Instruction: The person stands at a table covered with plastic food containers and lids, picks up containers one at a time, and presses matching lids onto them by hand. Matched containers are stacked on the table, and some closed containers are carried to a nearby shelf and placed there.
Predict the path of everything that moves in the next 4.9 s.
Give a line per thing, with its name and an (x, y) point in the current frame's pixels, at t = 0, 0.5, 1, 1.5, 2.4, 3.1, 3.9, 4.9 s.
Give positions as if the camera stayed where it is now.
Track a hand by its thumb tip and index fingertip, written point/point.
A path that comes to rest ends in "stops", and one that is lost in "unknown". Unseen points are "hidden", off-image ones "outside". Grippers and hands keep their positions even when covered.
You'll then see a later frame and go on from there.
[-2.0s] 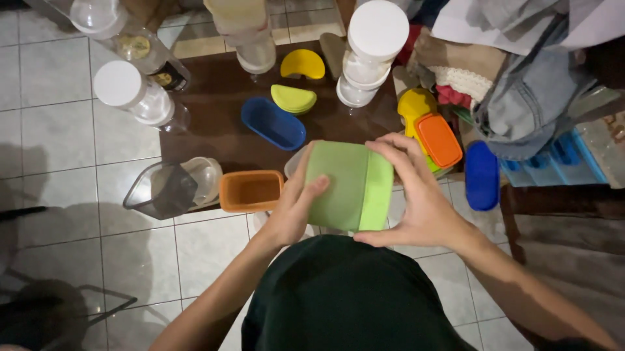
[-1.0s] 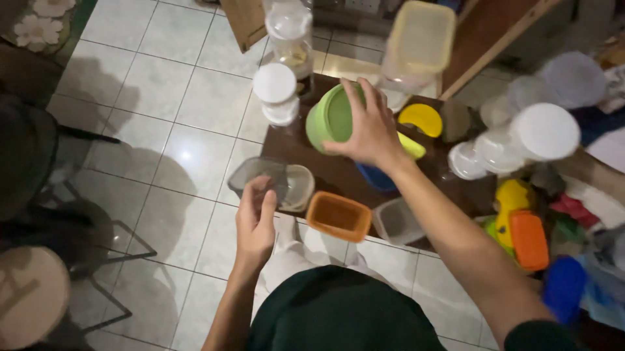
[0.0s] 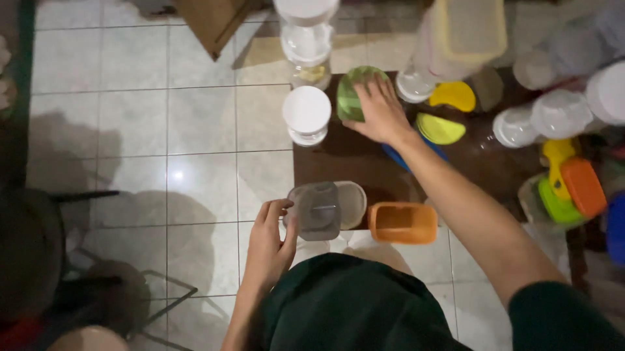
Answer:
gray translucent square container: (314, 211) (314, 208) (441, 169) (571, 237) (571, 227) (536, 190) (538, 208) (538, 208)
orange rectangular lid: (583, 186) (583, 186) (583, 186) (582, 183) (592, 232) (612, 267) (545, 235) (473, 262)
orange rectangular container: (402, 222) (402, 222) (402, 222) (402, 222) (402, 222) (402, 222) (397, 229) (452, 277)
left hand: (294, 221)/(291, 206) (335, 228)/(328, 217) (457, 212)/(462, 202) (608, 278)/(617, 274) (580, 265)/(591, 257) (545, 227)/(550, 206) (394, 242)/(385, 243) (498, 309)/(479, 303)
right hand: (345, 124)/(354, 77) (462, 255)/(463, 247) (545, 254)/(547, 248) (570, 206)/(607, 182) outside/(589, 227) outside/(605, 258) (575, 250)/(555, 222) (506, 257)/(489, 239)

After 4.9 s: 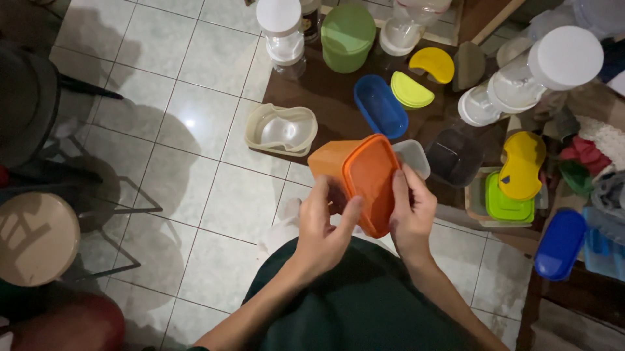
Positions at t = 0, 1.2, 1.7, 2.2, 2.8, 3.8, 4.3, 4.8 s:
orange rectangular lid: (374, 184) (348, 226) (355, 213) (370, 226) (371, 218) (364, 199) (361, 173) (344, 157)
orange rectangular container: (337, 171) (343, 186) (357, 172) (364, 172) (363, 172) (385, 160) (372, 142) (351, 188)
left hand: (359, 198)/(347, 192) (336, 212)/(316, 200) (310, 203)/(300, 195) (361, 245)/(340, 211) (370, 224)/(345, 204) (370, 208)/(373, 180) (320, 132)/(325, 127) (300, 144)/(306, 158)
right hand: (398, 175)/(392, 162) (364, 212)/(378, 202) (397, 209)/(410, 205) (387, 227)/(404, 213) (375, 217)/(397, 201) (373, 215)/(387, 194) (391, 183)/(412, 176) (391, 141)/(390, 162)

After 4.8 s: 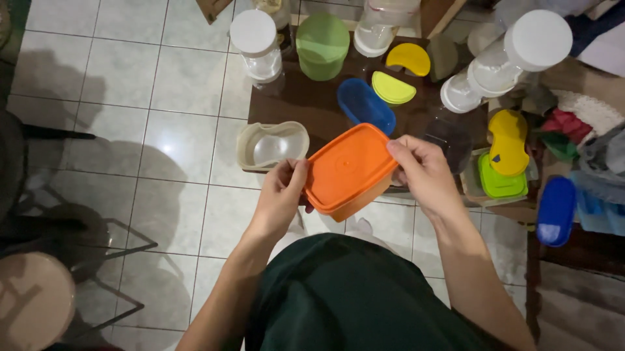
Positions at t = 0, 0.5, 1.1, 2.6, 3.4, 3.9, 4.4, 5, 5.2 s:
gray translucent square container: (450, 144) (450, 144) (450, 144) (450, 144) (450, 144) (438, 143) (520, 147) (403, 129) (380, 132)
orange rectangular lid: (350, 167) (306, 176) (332, 96) (320, 96) stops
orange rectangular container: (359, 195) (313, 182) (321, 115) stops
lime green square lid: (501, 177) (501, 177) (501, 177) (517, 174) (565, 170) (528, 197) (581, 228) (559, 190) (534, 169)
left hand: (303, 160)/(311, 173) (289, 149)/(281, 160) (266, 146)/(265, 141) (446, 218)/(441, 214) (462, 212)/(457, 208) (428, 121)/(421, 114) (507, 121)/(509, 110) (358, 124)/(376, 107) (338, 135)/(361, 118)
right hand: (392, 143)/(395, 164) (329, 160)/(343, 165) (358, 92)/(361, 91) (482, 191)/(497, 183) (570, 183)/(579, 178) (552, 210)/(555, 206) (609, 242)/(611, 238) (578, 166)/(559, 157) (555, 136)/(542, 128)

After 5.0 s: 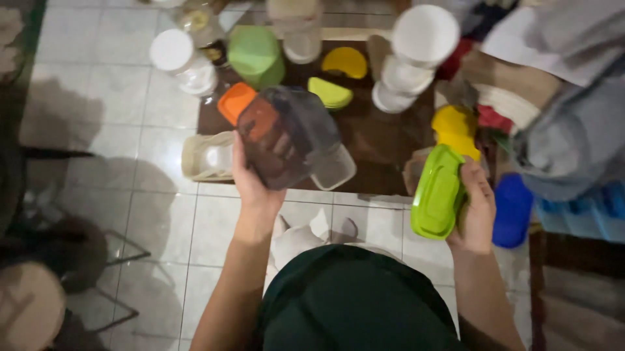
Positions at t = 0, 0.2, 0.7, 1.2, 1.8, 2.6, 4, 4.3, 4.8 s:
gray translucent square container: (288, 137) (267, 140) (246, 163) (226, 166) (215, 146) hidden (189, 142) (199, 150) hidden
lime green square lid: (437, 192) (409, 171) (282, 154) (245, 160) (189, 180) (193, 153) (133, 170) (139, 170) (163, 190)
left hand: (234, 135)/(260, 116) (218, 146)/(247, 128) (219, 144)/(223, 123) (181, 136)/(214, 118) (153, 175)/(184, 133) (136, 149)/(177, 130) (125, 167)/(182, 146) (139, 164)/(189, 149) (127, 162)/(164, 146)
right hand: (469, 166)/(454, 157) (437, 136)/(427, 128) (299, 105)/(295, 98) (267, 111)/(265, 101) (236, 169)/(243, 144) (243, 128)/(247, 108) (119, 192)/(134, 136) (120, 188)/(132, 145) (191, 162)/(190, 144)

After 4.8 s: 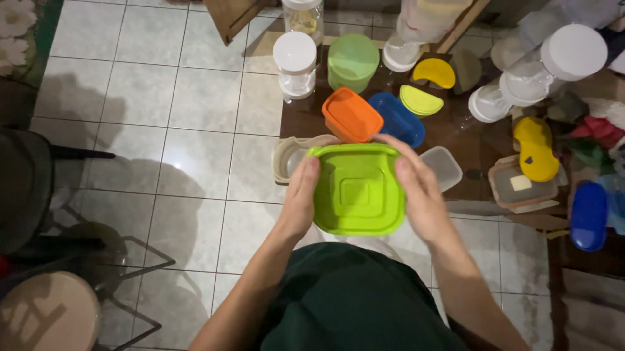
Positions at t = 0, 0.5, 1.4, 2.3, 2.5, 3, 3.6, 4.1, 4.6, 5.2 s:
lime green square lid: (357, 189) (376, 170) (366, 41) (364, 35) stops
translucent kidney-shaped container: (296, 159) (296, 159) (296, 159) (296, 159) (312, 156) (348, 147) (472, 152) (482, 145) (474, 144) (497, 176)
yellow kidney-shaped lid: (535, 149) (535, 149) (535, 149) (535, 149) (535, 149) (535, 149) (536, 142) (573, 140) (545, 155) (516, 182)
left hand: (316, 161)/(338, 146) (345, 142)/(356, 133) (343, 47)/(339, 55) (333, 174)/(325, 162) (334, 173)/(333, 167) (357, 192)/(368, 177) (478, 201)/(498, 184) (503, 190)/(521, 174) (487, 194)/(504, 177) (477, 216)/(495, 207)
right hand: (398, 161)/(375, 145) (388, 168)/(392, 143) (379, 42)/(375, 43) (401, 164)/(397, 158) (391, 199)/(390, 188) (472, 196)/(469, 193) (513, 171)/(558, 150) (561, 167)/(569, 162) (571, 183)/(566, 183) (523, 127)/(509, 128)

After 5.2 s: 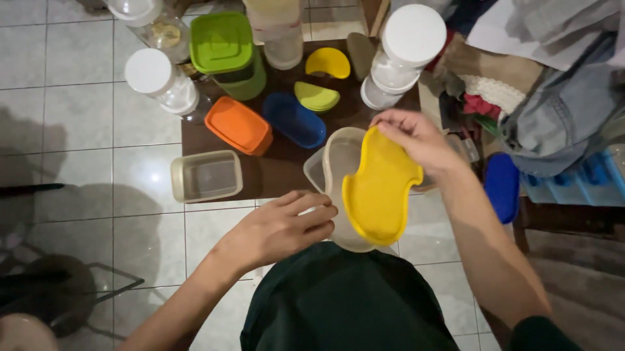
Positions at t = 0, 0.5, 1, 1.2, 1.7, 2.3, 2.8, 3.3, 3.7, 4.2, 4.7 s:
translucent kidney-shaped container: (347, 185) (317, 202) (285, 189) (295, 194) (315, 154) (315, 163) (332, 152) (359, 160) (380, 167) (407, 175) (384, 172)
yellow kidney-shaped lid: (381, 184) (335, 167) (330, 186) (322, 187) (317, 187) (321, 190) (346, 190) (373, 146) (388, 162) (423, 198) (393, 200)
left hand: (311, 238)/(325, 227) (319, 238)/(280, 177) (298, 229)/(266, 155) (310, 240)/(279, 161) (277, 193)/(280, 161) (272, 190)/(275, 169) (313, 184)/(318, 188) (333, 159)/(339, 162) (369, 154)/(363, 145) (422, 187)/(404, 156) (365, 180)/(347, 172)
right hand: (381, 125)/(373, 126) (356, 149)/(347, 148) (354, 146)/(343, 145) (350, 149)/(338, 149) (366, 141)/(362, 137) (377, 142)/(360, 136) (378, 135)/(361, 135) (402, 149)/(382, 140) (413, 149)/(406, 148) (414, 201)/(422, 166) (410, 155)/(402, 154)

